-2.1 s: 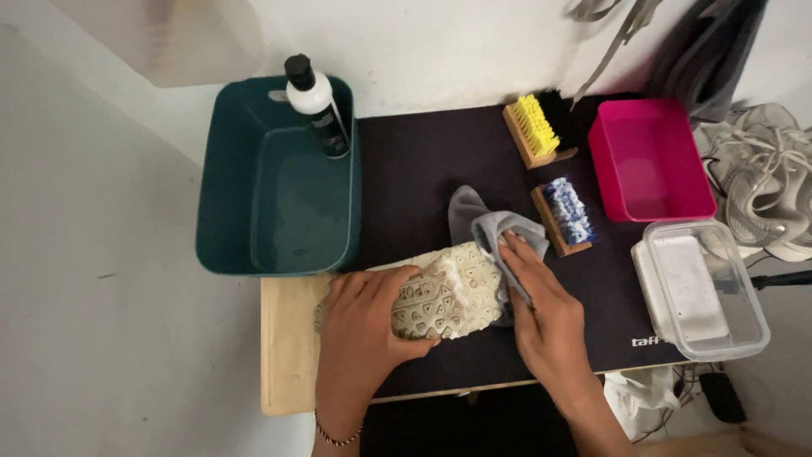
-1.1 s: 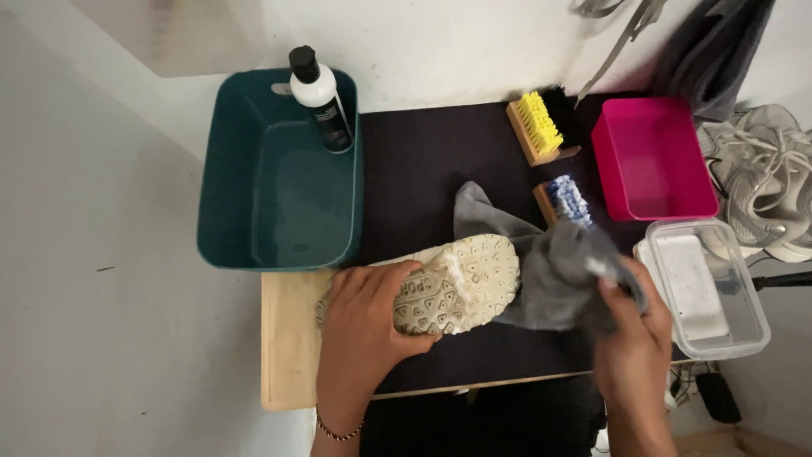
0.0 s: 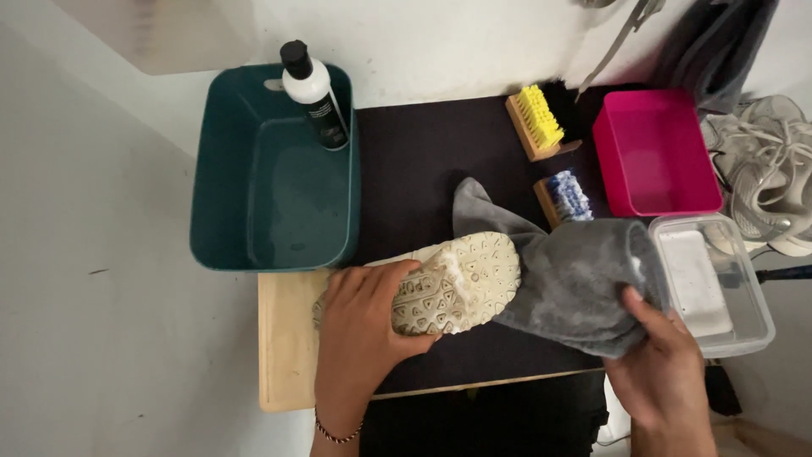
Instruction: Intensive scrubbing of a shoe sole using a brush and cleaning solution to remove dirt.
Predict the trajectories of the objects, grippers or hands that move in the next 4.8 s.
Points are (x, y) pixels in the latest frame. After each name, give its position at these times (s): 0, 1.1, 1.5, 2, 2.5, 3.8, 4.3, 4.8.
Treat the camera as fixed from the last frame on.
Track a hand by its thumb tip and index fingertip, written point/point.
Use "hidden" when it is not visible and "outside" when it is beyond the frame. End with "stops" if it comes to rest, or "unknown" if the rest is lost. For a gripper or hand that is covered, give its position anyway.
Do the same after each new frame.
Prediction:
dirty cream sneaker: (417, 289) (418, 292) (417, 292) (417, 293) (419, 291) (416, 279) stops
gray microfiber cloth: (574, 279) (532, 291) (530, 247) (508, 242) (550, 300) (604, 259) (486, 239) (523, 292)
left hand: (437, 337)/(413, 266) (436, 339)/(413, 268) (436, 336)/(414, 270) (440, 339)/(417, 268) (436, 337)/(413, 266) (438, 323)/(406, 259) stops
right hand: (628, 292)/(613, 260) (571, 345)/(545, 293) (552, 261)/(564, 210) (515, 307)/(486, 268) (586, 323)/(578, 271) (654, 270)/(688, 243) (500, 245)/(479, 211) (553, 344)/(520, 324)

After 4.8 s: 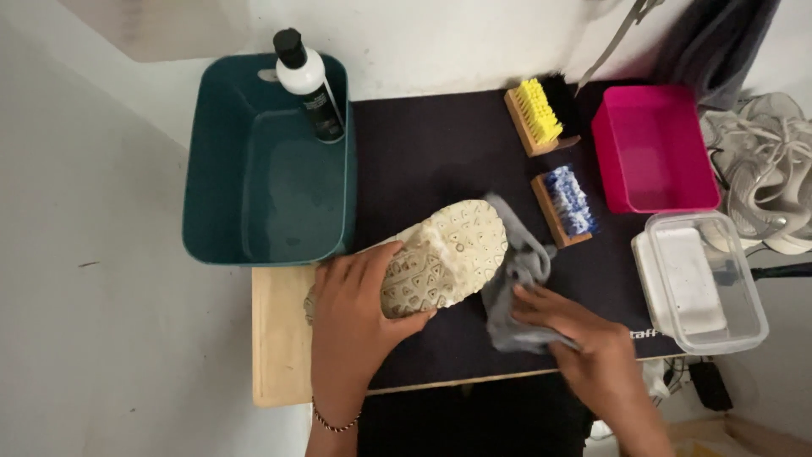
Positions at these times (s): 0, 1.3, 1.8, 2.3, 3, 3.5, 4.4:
dirty cream sneaker: (409, 267) (410, 284) stops
gray microfiber cloth: (519, 286) (527, 277) (513, 264) (532, 298) (507, 274) (526, 300) (514, 305)
left hand: (431, 312)/(398, 247) (430, 332)/(409, 259) (432, 334)/(405, 257) (432, 331)/(403, 256) (431, 332)/(403, 255) (428, 330)/(404, 259) (427, 333)/(407, 263)
right hand: (548, 338)/(515, 318) (559, 292)/(549, 261) (526, 307)/(498, 271) (577, 336)/(574, 306) (529, 289)/(511, 246) (556, 292)/(541, 282) (533, 332)/(486, 312)

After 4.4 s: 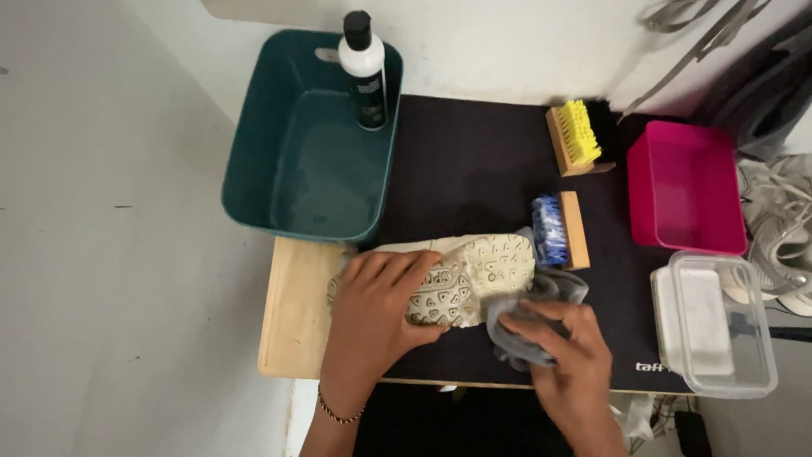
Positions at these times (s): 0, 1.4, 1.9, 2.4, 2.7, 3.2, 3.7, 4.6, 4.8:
dirty cream sneaker: (431, 282) (435, 288) (435, 305) (434, 308) (434, 307) (438, 297) stops
gray microfiber cloth: (533, 317) (556, 324) (539, 286) (529, 282) (544, 287) (548, 325) (544, 327) (673, 387) (701, 348)
left hand: (442, 331)/(436, 258) (440, 332)/(435, 263) (435, 349)/(437, 280) (432, 350)/(439, 285) (432, 353)/(436, 283) (436, 339)/(416, 268) (437, 340)/(416, 269) (445, 334)/(430, 266) (444, 338)/(434, 270)
right hand: (547, 347)/(506, 319) (583, 317)/(584, 298) (551, 292)/(543, 266) (523, 291)/(506, 265) (562, 305)/(553, 288) (553, 363)/(541, 334) (531, 374)/(522, 342) (754, 366)/(746, 345) outside

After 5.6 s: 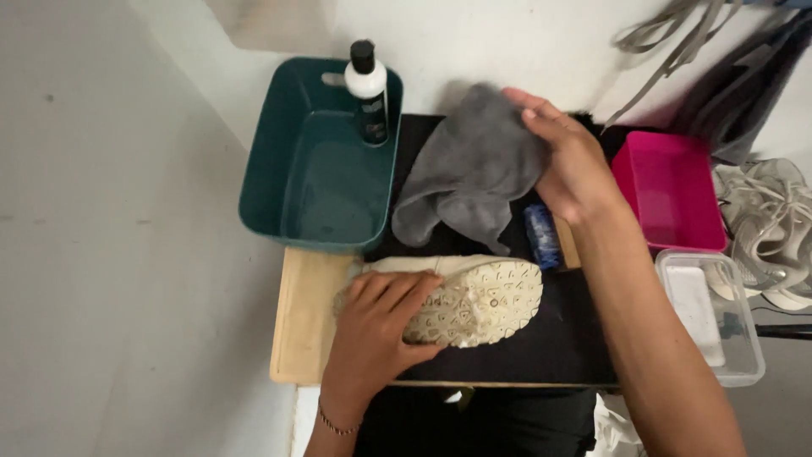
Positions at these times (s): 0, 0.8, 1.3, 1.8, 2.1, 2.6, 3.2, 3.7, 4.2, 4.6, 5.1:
dirty cream sneaker: (439, 301) (439, 303) (439, 303) (441, 301) (441, 295) (443, 296) (464, 283) (463, 290) (472, 282) stops
gray microfiber cloth: (472, 168) (464, 146) (455, 156) stops
wooden brush with blue and white bristles: (549, 237) (549, 237) (549, 237) (549, 237) (556, 232) (610, 229) (770, 330) outside (776, 337) (721, 321) (732, 314)
left hand: (441, 349)/(438, 281) (443, 348)/(439, 280) (445, 348)/(441, 279) (449, 342)/(443, 276) (452, 344)/(448, 273) (454, 341)/(448, 273) (478, 336)/(474, 263) (446, 337)/(425, 280) (460, 323)/(435, 273) stops
right hand: (524, 118)/(505, 101) (480, 93)/(473, 85) (517, 124)/(523, 115) (544, 261)/(580, 205) (550, 271)/(572, 224) (614, 272)/(627, 237) outside/(782, 312) outside (787, 331)/(804, 314) (707, 314)/(743, 290) (709, 307)/(753, 283)

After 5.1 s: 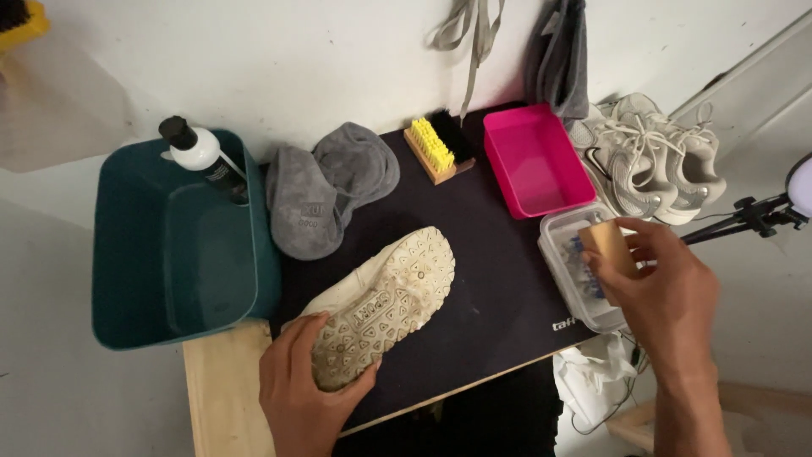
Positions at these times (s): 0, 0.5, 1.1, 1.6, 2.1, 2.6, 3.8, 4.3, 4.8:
wooden brush with blue and white bristles: (605, 259) (595, 258) (594, 259) (602, 263) (610, 271) (589, 270) (588, 283) (592, 277) (422, 285)
left hand: (371, 354)/(322, 319) (370, 355)/(322, 319) (370, 355)/(322, 319) (373, 359)/(322, 320) (376, 360)/(326, 321) (376, 359)/(325, 320) (374, 359)/(330, 314) (378, 346)/(356, 294) (397, 340)/(361, 277)
right hand: (587, 258)/(617, 223) (578, 259)/(601, 235) (580, 266)/(601, 240) (585, 267)/(609, 238) (594, 265)/(639, 231) (580, 265)/(604, 248) (583, 272)/(602, 251) (587, 264)/(611, 243) (420, 293)/(433, 251)

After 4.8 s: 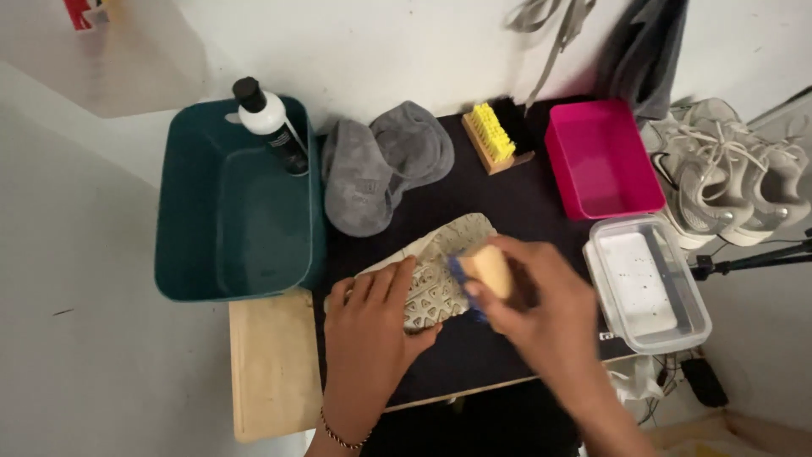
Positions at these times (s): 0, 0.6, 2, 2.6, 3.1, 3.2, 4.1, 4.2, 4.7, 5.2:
wooden brush with blue and white bristles: (482, 277) (451, 257) (432, 260) (448, 278) (436, 296) (445, 282) (448, 278) (442, 286) (441, 287) (456, 278)
right hand: (475, 285)/(494, 244) (446, 262)/(450, 217) (427, 265)/(428, 221) (439, 286)/(444, 241) (432, 292)/(435, 251) (445, 292)/(446, 244) (445, 292)/(442, 244) (439, 295)/(439, 250) (441, 292)/(435, 251) (456, 289)/(458, 241)

